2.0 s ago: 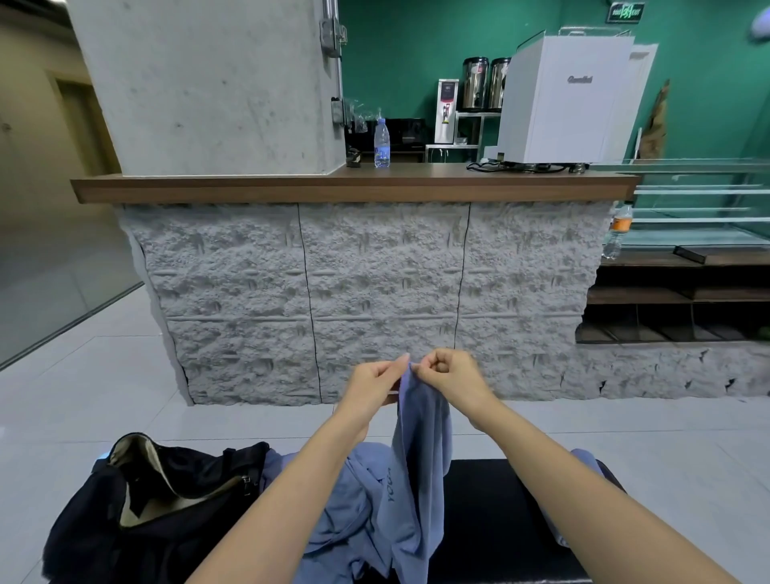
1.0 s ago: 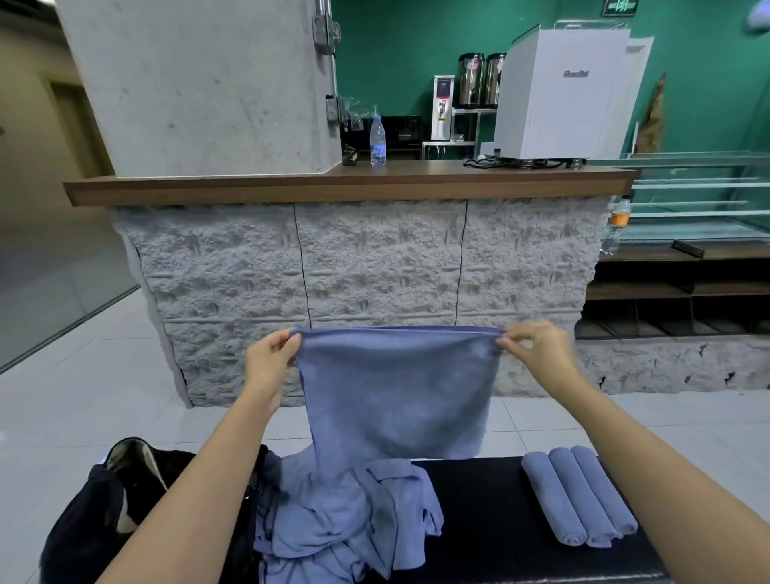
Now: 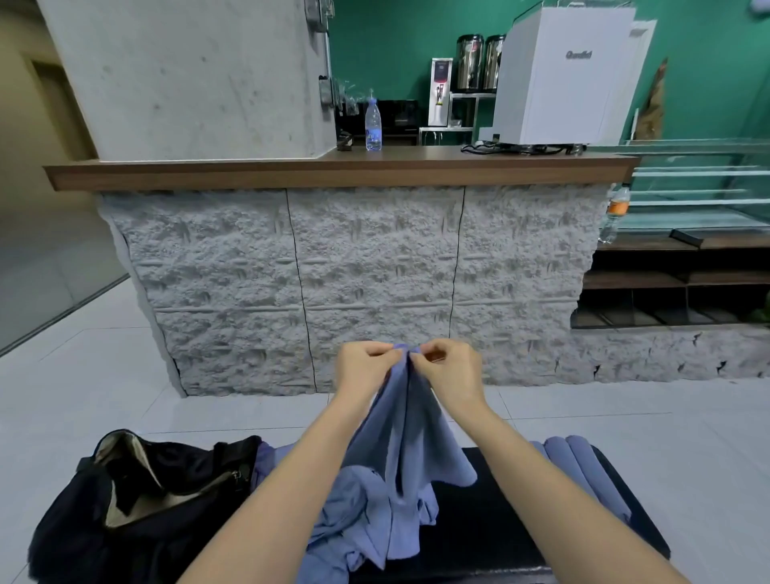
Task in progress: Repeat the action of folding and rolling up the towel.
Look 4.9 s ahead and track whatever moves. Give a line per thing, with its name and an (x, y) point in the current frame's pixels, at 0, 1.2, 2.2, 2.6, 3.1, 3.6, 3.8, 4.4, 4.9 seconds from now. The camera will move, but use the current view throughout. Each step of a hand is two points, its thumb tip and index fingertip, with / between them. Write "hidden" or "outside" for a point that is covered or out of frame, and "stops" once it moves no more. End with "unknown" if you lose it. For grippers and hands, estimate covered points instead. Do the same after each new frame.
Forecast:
blue towel: (407, 427) (407, 390) (480, 365) (476, 459) (475, 488) stops
left hand: (401, 353)/(406, 351) (371, 330)/(374, 324) (441, 339)/(443, 333) (443, 483)/(445, 481) (437, 527)/(435, 524) (434, 561)/(441, 548) (432, 550)/(442, 539) (429, 546)/(444, 532) (438, 543)/(442, 533)
right hand: (413, 353)/(413, 360) (465, 336)/(466, 340) (519, 332)/(519, 329) (522, 485)/(518, 486) (516, 534)/(525, 530) (537, 575)/(517, 558) (545, 574)/(522, 548) (540, 569)/(516, 541) (535, 565)/(516, 544)

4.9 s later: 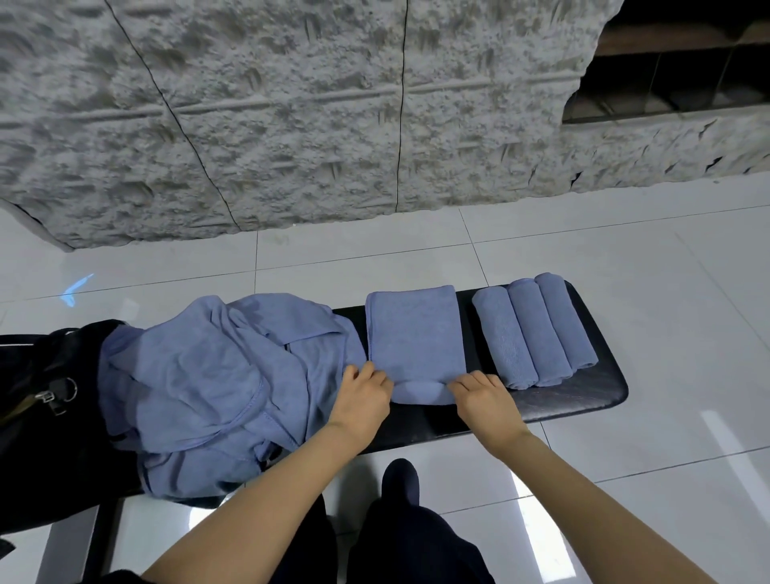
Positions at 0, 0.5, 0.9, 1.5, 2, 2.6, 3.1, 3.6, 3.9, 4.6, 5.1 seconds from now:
blue towel: (416, 347) (416, 348) (416, 350) (416, 352) (420, 377) (423, 338) (460, 338) (499, 327) (493, 332) (491, 346) (491, 346)
blue towel: hidden hidden hidden hidden hidden hidden hidden hidden hidden (313, 344) (274, 360)
left hand: (369, 415)/(374, 404) (371, 411)/(385, 394) (370, 410)/(382, 395) (397, 402)/(401, 384) (396, 397)/(409, 376) (416, 373)/(404, 330) (468, 342)/(468, 314) (517, 326)/(494, 299) (508, 342)/(496, 310) (285, 321)/(285, 326) (235, 262)/(230, 262)
right hand: (480, 423)/(461, 405) (478, 415)/(459, 395) (468, 418)/(453, 392) (450, 409)/(444, 380) (448, 402)/(444, 384) (438, 365)/(447, 360) (508, 331)/(525, 309) (543, 332)/(565, 308) (545, 328)/(565, 303) (360, 357)/(353, 336) (261, 252)/(258, 261)

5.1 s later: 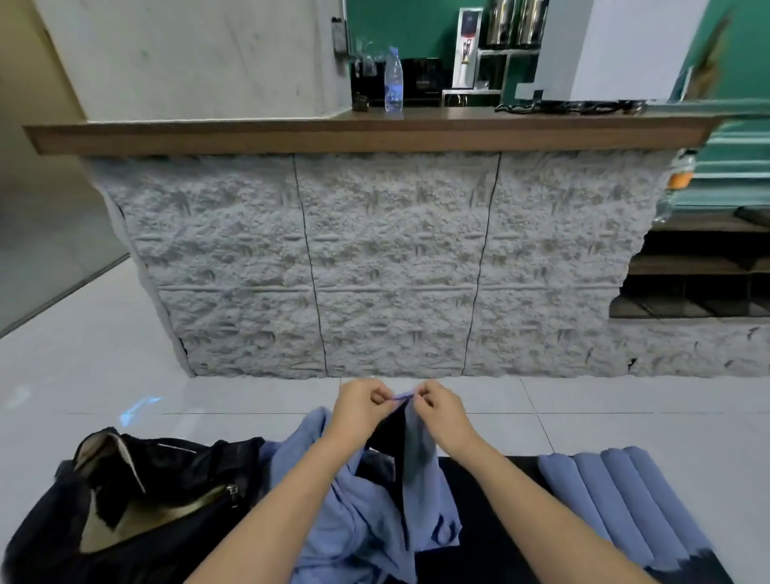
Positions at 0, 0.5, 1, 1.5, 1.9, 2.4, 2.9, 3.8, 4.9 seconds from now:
blue towel: (415, 482) (436, 470) (457, 438) (429, 463) (433, 434) (466, 494) (453, 515) (460, 513) (450, 480)
pile of blue towels: (337, 518) (337, 518) (337, 518) (337, 518) (337, 518) (337, 518) (333, 533) (330, 531) hidden
left hand: (394, 403)/(392, 402) (333, 436)/(334, 449) (367, 371)/(367, 370) (399, 370)/(406, 364) (406, 381)/(417, 380) outside/(371, 515) outside/(368, 570) (362, 510)/(358, 473) (467, 352)/(472, 359)
right hand: (416, 398)/(414, 405) (470, 383)/(481, 403) (532, 364)/(530, 379) (456, 401)/(469, 398) (488, 404)/(480, 376) (493, 445)/(502, 455) (460, 510)/(460, 510) (464, 476)/(462, 476) (461, 375)/(448, 359)

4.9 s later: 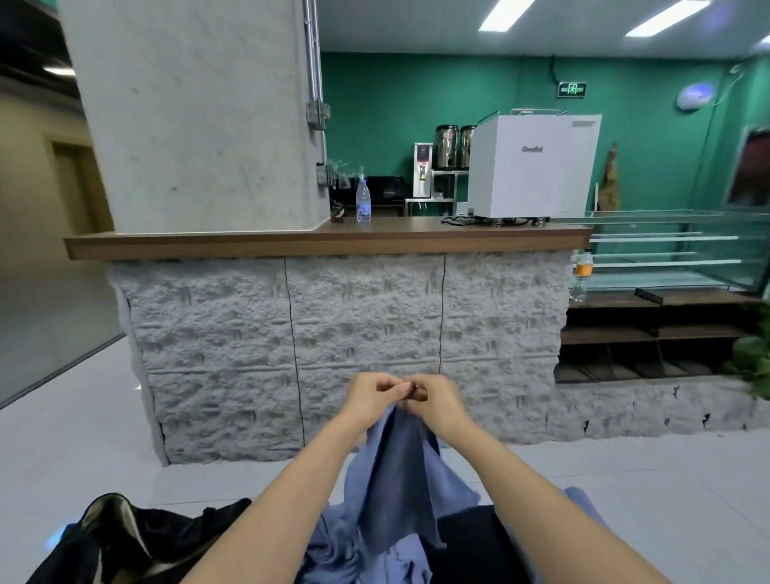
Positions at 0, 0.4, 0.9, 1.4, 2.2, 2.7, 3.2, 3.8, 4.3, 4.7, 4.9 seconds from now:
blue towel: (401, 476) (410, 492) (402, 512) (419, 518) (370, 473) (376, 472) (368, 483) (371, 484) (374, 504) (384, 470) (380, 457)
left hand: (408, 388)/(411, 391) (373, 408)/(372, 414) (410, 406)/(409, 407) (408, 411)/(413, 407) (369, 352)/(379, 353) (330, 348)/(340, 349) (292, 378)/(295, 376) (292, 398)/(298, 397) (284, 396)/(285, 393) (280, 422)/(287, 419) (280, 423)/(288, 420)
right hand: (405, 402)/(397, 393) (436, 413)/(436, 408) (416, 395)/(413, 393) (411, 397)/(417, 387) (385, 447)/(390, 437) (436, 532)/(455, 522) (446, 481)/(463, 477) (470, 477)/(471, 471) (461, 474)/(477, 477) (481, 419)/(476, 414) (479, 410)/(481, 420)

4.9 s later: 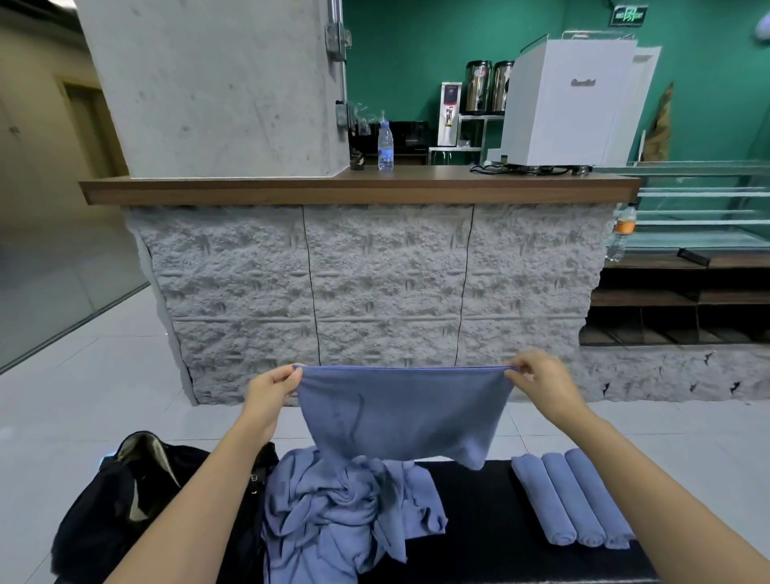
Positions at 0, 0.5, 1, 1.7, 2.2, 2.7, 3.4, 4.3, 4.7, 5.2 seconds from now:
blue towel: (403, 413) (414, 459) (417, 442) (430, 407) (467, 459) (483, 392) (475, 496) (476, 492) stops
left hand: (301, 375)/(309, 372) (393, 371)/(394, 372) (411, 372)/(415, 365) (392, 371)/(394, 367) (429, 378)/(430, 373) (440, 376)/(444, 371) (441, 538)/(442, 533) (431, 542)/(443, 538) (447, 515)/(450, 511) (435, 537)/(445, 526)
right hand: (510, 371)/(513, 382) (434, 370)/(437, 379) (441, 374)/(433, 361) (473, 385)/(479, 389) (518, 391)/(518, 390) (525, 374)/(523, 370) (522, 550)/(518, 541) (535, 558)/(521, 549) (526, 540)/(521, 533) (531, 549)/(516, 532)

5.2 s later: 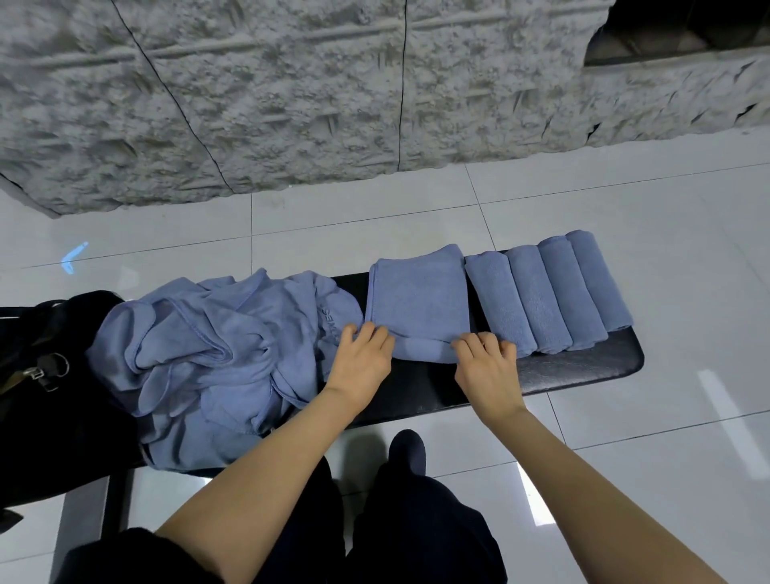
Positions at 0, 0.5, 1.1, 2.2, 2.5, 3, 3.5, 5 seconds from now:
blue towel: (417, 307) (418, 306) (420, 313) (427, 332) (439, 315) (462, 302) (467, 298) (455, 393)
left hand: (361, 369)/(372, 357) (381, 342)/(389, 336) (389, 355)/(389, 342) (402, 339)/(412, 333) (430, 335)/(419, 291) (473, 303)/(452, 270) (489, 299)/(460, 266) (230, 378)/(229, 398)
right hand: (478, 367)/(462, 352) (487, 358)/(467, 335) (481, 370)/(464, 346) (458, 377)/(462, 358) (449, 336)/(461, 322) (510, 311)/(517, 291) (508, 303)/(518, 289) (386, 270)/(361, 291)

